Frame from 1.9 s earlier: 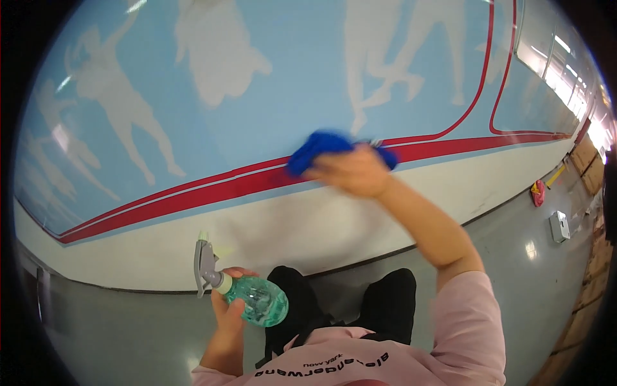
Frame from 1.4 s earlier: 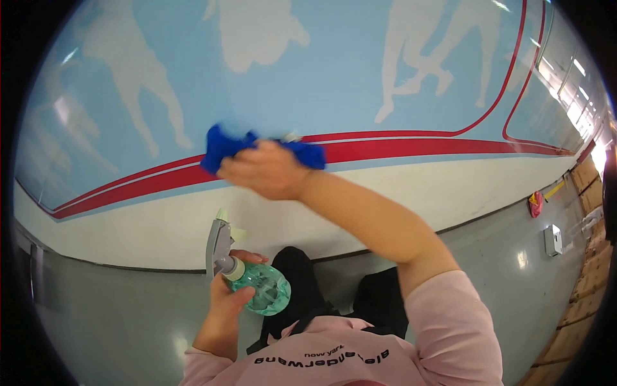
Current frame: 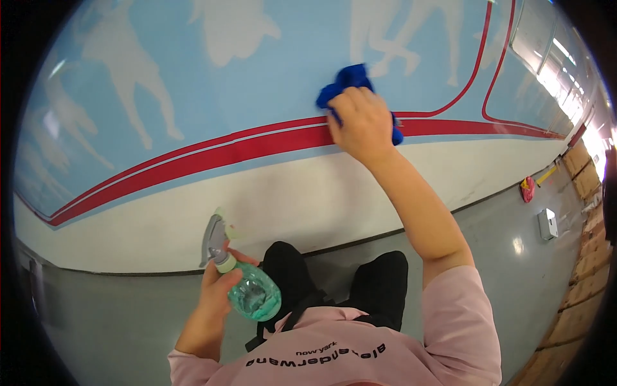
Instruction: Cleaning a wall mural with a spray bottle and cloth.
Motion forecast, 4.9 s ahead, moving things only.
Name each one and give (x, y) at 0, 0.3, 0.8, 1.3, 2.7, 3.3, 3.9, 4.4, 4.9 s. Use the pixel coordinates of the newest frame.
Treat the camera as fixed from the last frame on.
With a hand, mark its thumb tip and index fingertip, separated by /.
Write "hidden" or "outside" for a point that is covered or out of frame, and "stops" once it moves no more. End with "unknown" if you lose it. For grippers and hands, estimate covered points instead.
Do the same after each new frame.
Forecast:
blue cloth: (355, 96) (310, 109) (319, 76) (334, 126) (327, 95) (358, 105) (156, 173) (169, 190) (235, 131)
green spray bottle with grey trigger head: (245, 283) (240, 282) (253, 271) (251, 266) (232, 270) (263, 200) (188, 358) (179, 355) (173, 354)
left hand: (237, 275)/(234, 240) (233, 272)/(229, 237) (246, 265)/(246, 216) (247, 260)/(247, 214) (232, 266)/(221, 223) (267, 178)/(257, 153) (181, 357)/(161, 308) (175, 353)/(158, 307) (166, 351)/(155, 309)
right hand: (329, 118)/(328, 112) (298, 128)/(295, 124) (316, 104)/(305, 96) (318, 143)/(309, 129) (326, 119)/(311, 105) (349, 128)/(338, 108) (178, 205)/(154, 202) (177, 226)/(169, 219) (242, 164)/(200, 137)

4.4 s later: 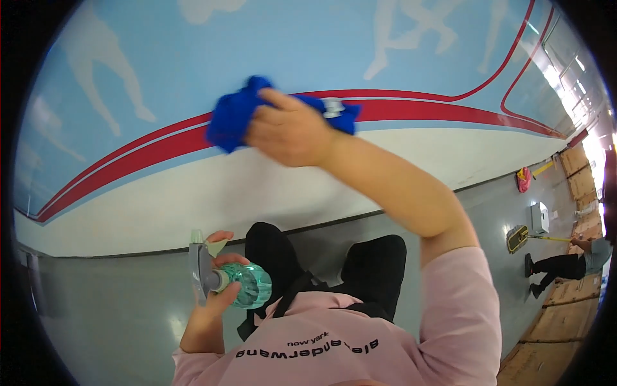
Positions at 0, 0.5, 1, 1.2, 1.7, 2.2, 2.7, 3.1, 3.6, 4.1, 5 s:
blue cloth: (260, 112) (339, 73) (361, 44) (370, 27) (356, 52) (344, 57) (356, 24) (343, 47) (343, 37) (475, 78) (247, 92)
green spray bottle with grey trigger head: (237, 284) (228, 285) (231, 282) (232, 283) (226, 284) (227, 281) (214, 281) (218, 276) (233, 277) (240, 284) (229, 287)
left hand: (235, 281)/(215, 233) (223, 281)/(207, 239) (226, 282)/(209, 225) (229, 282)/(210, 218) (224, 284)/(207, 226) (225, 286)/(208, 234) (210, 283)/(193, 228) (215, 280)/(198, 224) (230, 276)/(214, 221) (240, 284)/(223, 233) (223, 284)/(200, 238)
right hand: (262, 145)/(255, 138) (333, 99)/(316, 70) (360, 69)/(349, 37) (368, 54)/(357, 21) (355, 76)/(344, 46) (340, 78)/(333, 47) (351, 55)/(340, 20) (339, 73)/(330, 38) (336, 67)/(325, 30) (476, 68)/(496, 47) (227, 116)/(205, 115)

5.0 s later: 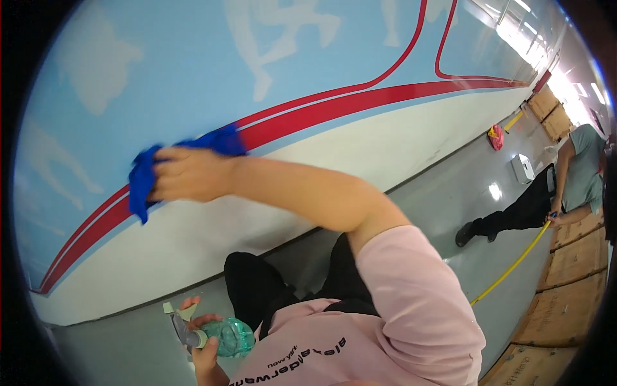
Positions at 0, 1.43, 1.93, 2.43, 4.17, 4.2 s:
blue cloth: (178, 162) (218, 146) (290, 201) (318, 205) (405, 15) (399, 1)
green spray bottle with grey trigger head: (221, 338) (230, 335) (236, 347) (245, 331) (201, 275) (202, 277)
left hand: (215, 338)/(185, 302) (233, 337)/(201, 312) (231, 348)/(201, 331) (241, 333)/(210, 306) (222, 287)/(199, 264) (224, 286)/(203, 266)
right hand: (168, 191)/(149, 198) (230, 162)/(209, 156) (286, 217)/(278, 216) (327, 183)/(313, 188) (412, 21)/(427, 4) (402, 7)/outside

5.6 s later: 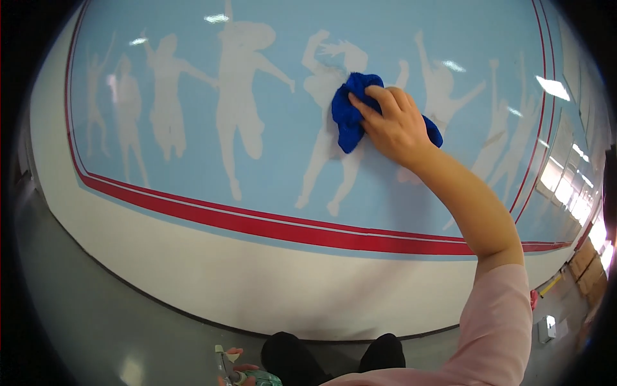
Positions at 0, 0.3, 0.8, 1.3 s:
blue cloth: (362, 110) (325, 81) (424, 66) (485, 118)
green spray bottle with grey trigger head: (249, 377) (253, 372) (255, 377) (274, 374)
left hand: (248, 372)/(241, 361) (254, 365)/(244, 352) (257, 372)/(245, 356) (280, 369)/(265, 349)
right hand: (362, 114)/(350, 94) (332, 87)/(313, 68) (426, 73)/(419, 53) (489, 121)/(485, 105)

